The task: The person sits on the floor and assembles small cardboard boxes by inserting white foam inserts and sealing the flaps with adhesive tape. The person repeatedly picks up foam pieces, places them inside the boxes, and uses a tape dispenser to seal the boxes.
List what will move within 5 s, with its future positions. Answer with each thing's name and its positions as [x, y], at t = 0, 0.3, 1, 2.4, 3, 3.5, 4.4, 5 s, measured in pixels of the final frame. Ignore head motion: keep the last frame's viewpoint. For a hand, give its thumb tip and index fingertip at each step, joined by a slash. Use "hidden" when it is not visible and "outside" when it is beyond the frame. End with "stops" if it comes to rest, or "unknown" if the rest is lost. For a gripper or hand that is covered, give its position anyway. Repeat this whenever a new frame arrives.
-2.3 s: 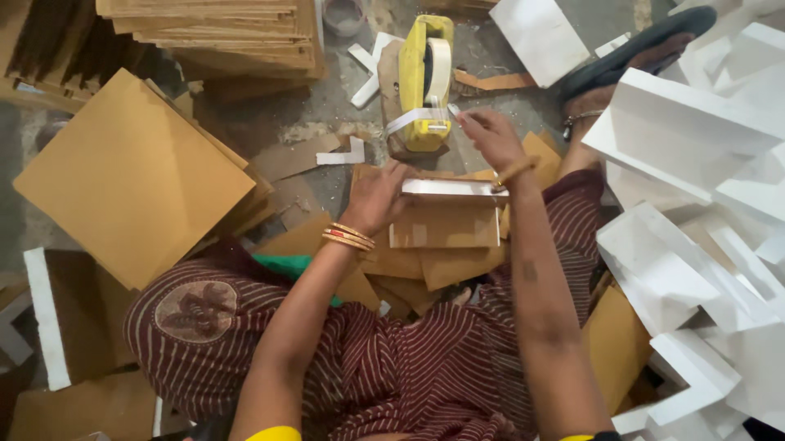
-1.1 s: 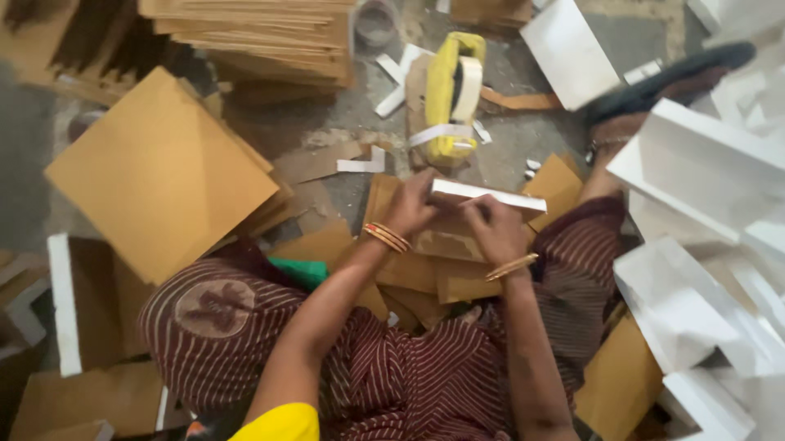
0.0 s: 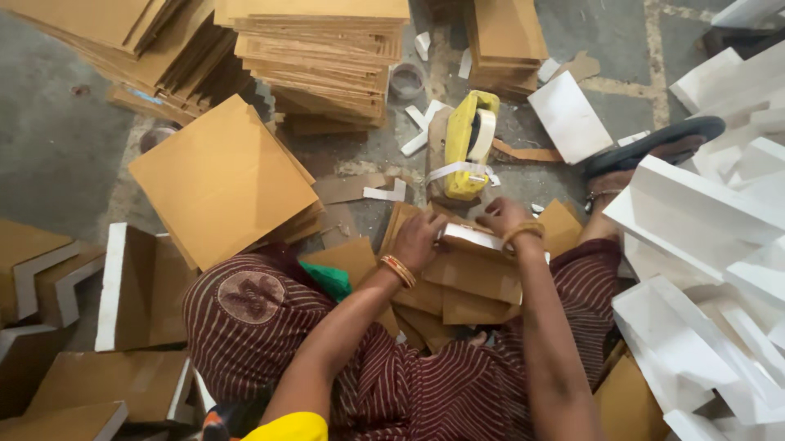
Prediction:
cardboard-covered foam corner: [476, 255] [480, 258] [296, 176] hidden hidden hidden hidden hidden
white L-shaped foam piece: [687, 217] [687, 217] [687, 217] [692, 241] [632, 304] [439, 281] [453, 280] [452, 268]
brown cardboard sheet: hidden hidden [494, 280] [510, 292] [468, 270] [472, 239] [484, 244] [454, 314]
left hand: [437, 242]/[445, 224] [441, 246]/[445, 228] [436, 275]/[437, 258] [500, 268]/[506, 237] [447, 231]/[453, 211] [427, 227]/[435, 218] [444, 256]/[439, 226] [424, 252]/[426, 225]
right hand: [478, 219]/[489, 210] [509, 266]/[516, 236] [495, 290]/[491, 285] [730, 315]/[781, 309] [652, 364]/[682, 355] [504, 296]/[508, 270] [495, 291]/[516, 272] [499, 271]/[508, 241]

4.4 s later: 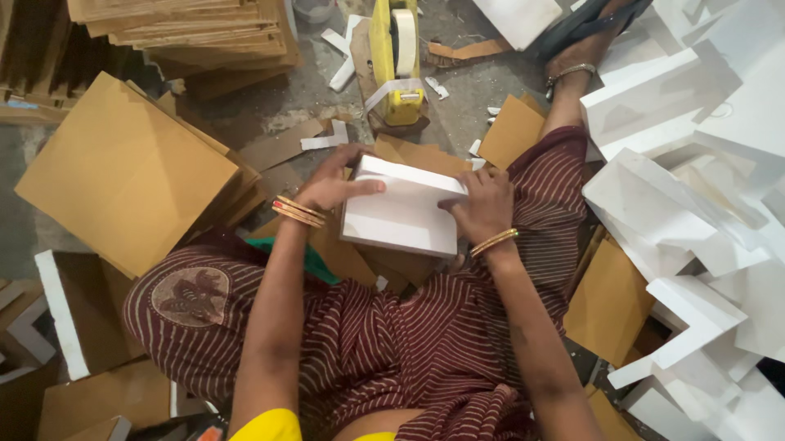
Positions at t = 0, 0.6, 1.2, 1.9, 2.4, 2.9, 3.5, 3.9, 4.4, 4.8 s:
white L-shaped foam piece: [402, 206] [400, 194] [409, 193] [413, 189] [414, 188] [402, 166] [410, 179] [418, 172] [404, 166] [416, 164]
brown cardboard sheet: [415, 159] [405, 239] [405, 234] [415, 230] [410, 234] hidden hidden hidden hidden hidden
brown cardboard sheet: [608, 301] [608, 301] [608, 301] [612, 293] [568, 259] [406, 204] [397, 221] [388, 207] [392, 199] [408, 193]
left hand: [378, 183]/[369, 154] [364, 186]/[356, 158] [392, 184]/[387, 151] [386, 185]/[385, 158] [390, 181]/[385, 150] [382, 176]/[379, 161] [383, 184]/[381, 163] [389, 168]/[386, 168] [388, 191]/[383, 158] [381, 170]/[386, 153]
right hand: [444, 205]/[459, 179] [441, 182]/[441, 148] [439, 185]/[437, 158] [576, 297]/[626, 281] [637, 261]/[637, 226] [426, 210]/[438, 144] [427, 219]/[406, 197] [399, 190]/[380, 171] [400, 182]/[414, 149] [432, 181]/[491, 133]

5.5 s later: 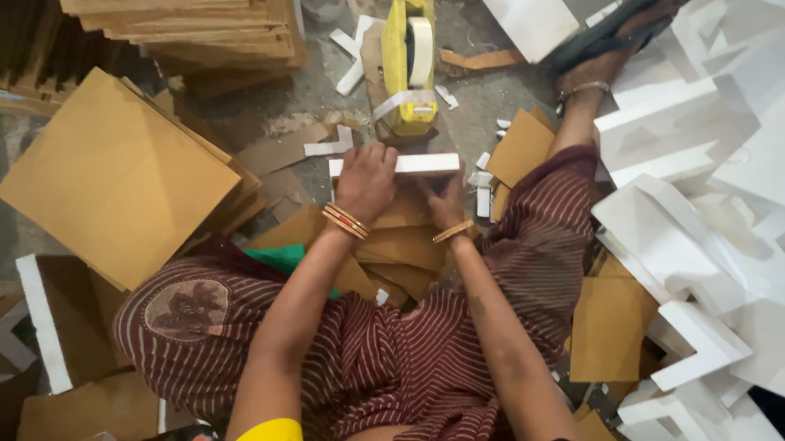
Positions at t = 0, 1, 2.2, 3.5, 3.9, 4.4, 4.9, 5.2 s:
white L-shaped foam piece: [402, 165] [393, 158] [406, 169] [425, 182] [433, 180] [450, 168] stops
brown cardboard sheet: [402, 200] [397, 195] [405, 200] [425, 215] [430, 215] [446, 202] [445, 200] [437, 206]
left hand: [390, 177]/[390, 160] [387, 179]/[382, 159] [385, 179]/[393, 163] [383, 192]/[390, 162] [391, 189]/[403, 159] [398, 180]/[402, 152] [414, 180]/[397, 164] [393, 185]/[394, 153]
right hand: [416, 179]/[441, 155] [435, 180]/[432, 180] [434, 153]/[427, 151] [439, 98]/[438, 104] [421, 95]/[428, 93] [412, 190]/[408, 187] [413, 195]/[410, 195] [427, 148]/[432, 141]

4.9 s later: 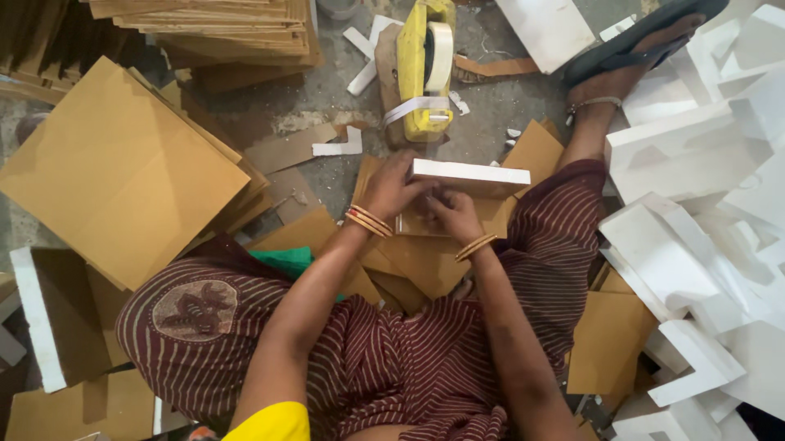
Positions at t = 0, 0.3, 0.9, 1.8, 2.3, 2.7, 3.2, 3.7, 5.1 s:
white L-shaped foam piece: [466, 174] [464, 174] [464, 185] [463, 184] [463, 182] [468, 185] [469, 187] [475, 177] [419, 182]
brown cardboard sheet: [460, 206] [452, 211] [451, 215] [451, 214] [454, 213] [453, 221] [452, 221] [457, 212] [432, 213]
left hand: [432, 184]/[415, 167] [409, 187]/[413, 156] [410, 185]/[409, 172] [420, 196]/[411, 176] [421, 194]/[413, 168] [438, 201]/[441, 164] [431, 198]/[433, 175] [433, 194]/[424, 158] [424, 189]/[432, 165]
right hand: [429, 198]/[424, 198] [449, 154]/[454, 147] [429, 150]/[429, 150] [446, 156]/[445, 155] [443, 137]/[442, 148] [448, 143]/[448, 132] [454, 144]/[450, 137] [445, 185]/[449, 162] [473, 107]/[468, 108]

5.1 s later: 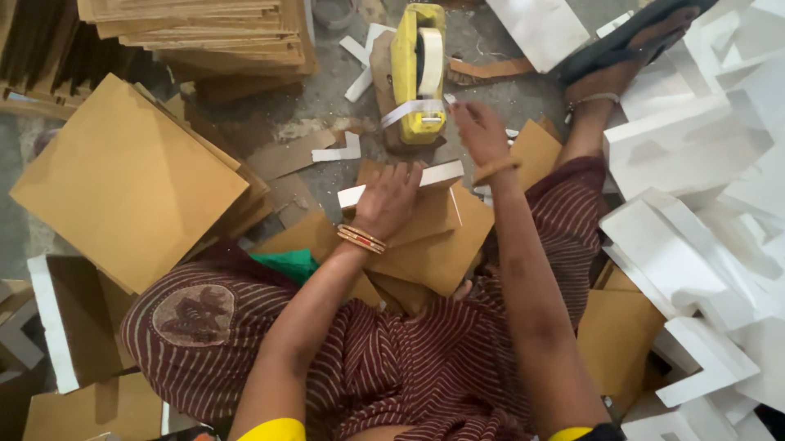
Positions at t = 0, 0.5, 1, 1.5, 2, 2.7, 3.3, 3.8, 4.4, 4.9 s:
white L-shaped foam piece: [405, 184] [390, 168] [391, 168] [392, 172] [391, 169] [413, 190] [435, 185] [441, 182] [455, 179] [452, 177]
brown cardboard sheet: [420, 213] [410, 203] [408, 205] [408, 208] [409, 204] [414, 228] [427, 219] [425, 215] [446, 214] [438, 213]
left hand: [410, 190]/[417, 166] [398, 178]/[410, 152] [401, 181]/[408, 154] [401, 183]/[410, 157] [399, 178]/[413, 153] [419, 203]/[436, 187] [389, 193]/[391, 173] [396, 188]/[404, 164] [422, 186]/[411, 166] [395, 192]/[402, 161]
right hand: [454, 107]/[451, 109] [454, 159]/[450, 161] [433, 181]/[429, 184] [436, 188]/[452, 182] [435, 141]/[430, 144] [463, 179]/[461, 174] [484, 170]/[472, 146] [434, 165]/[430, 164] [419, 198]/[413, 199] [426, 148]/[424, 147]

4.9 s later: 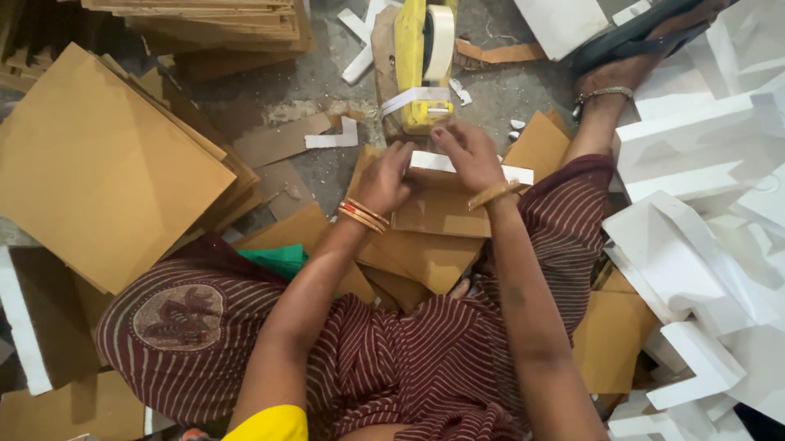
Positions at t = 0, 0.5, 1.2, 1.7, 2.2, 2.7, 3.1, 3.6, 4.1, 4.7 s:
white L-shaped foam piece: [466, 168] [463, 175] [456, 167] [585, 159] hidden hidden hidden hidden hidden hidden
brown cardboard sheet: [449, 205] [451, 206] [452, 201] [602, 177] hidden hidden hidden hidden hidden hidden
white L-shaped foam piece: [660, 251] [660, 251] [660, 251] [660, 251] [660, 251] [673, 258] [502, 258] [455, 240] [463, 237] [436, 215]
brown cardboard sheet: [427, 257] [427, 257] [427, 257] [427, 257] [427, 257] [427, 257] [427, 257] [438, 220] [457, 231] [460, 317]
left hand: [404, 180]/[414, 148] [422, 182]/[410, 160] [414, 176]/[407, 154] [408, 171]/[399, 160] [419, 214]/[417, 198] [415, 215]/[409, 177] [407, 201]/[403, 176] [416, 189]/[401, 183] [453, 254]/[454, 219] [425, 202]/[433, 178]
right hand: [440, 136]/[438, 134] [432, 153]/[429, 147] [476, 184]/[489, 162] [571, 211]/[579, 201] [361, 281]/[368, 239] [696, 280]/[730, 261] [537, 264]/[519, 251] [467, 244]/[444, 234] [466, 235]/[466, 200] [458, 214]/[473, 176]

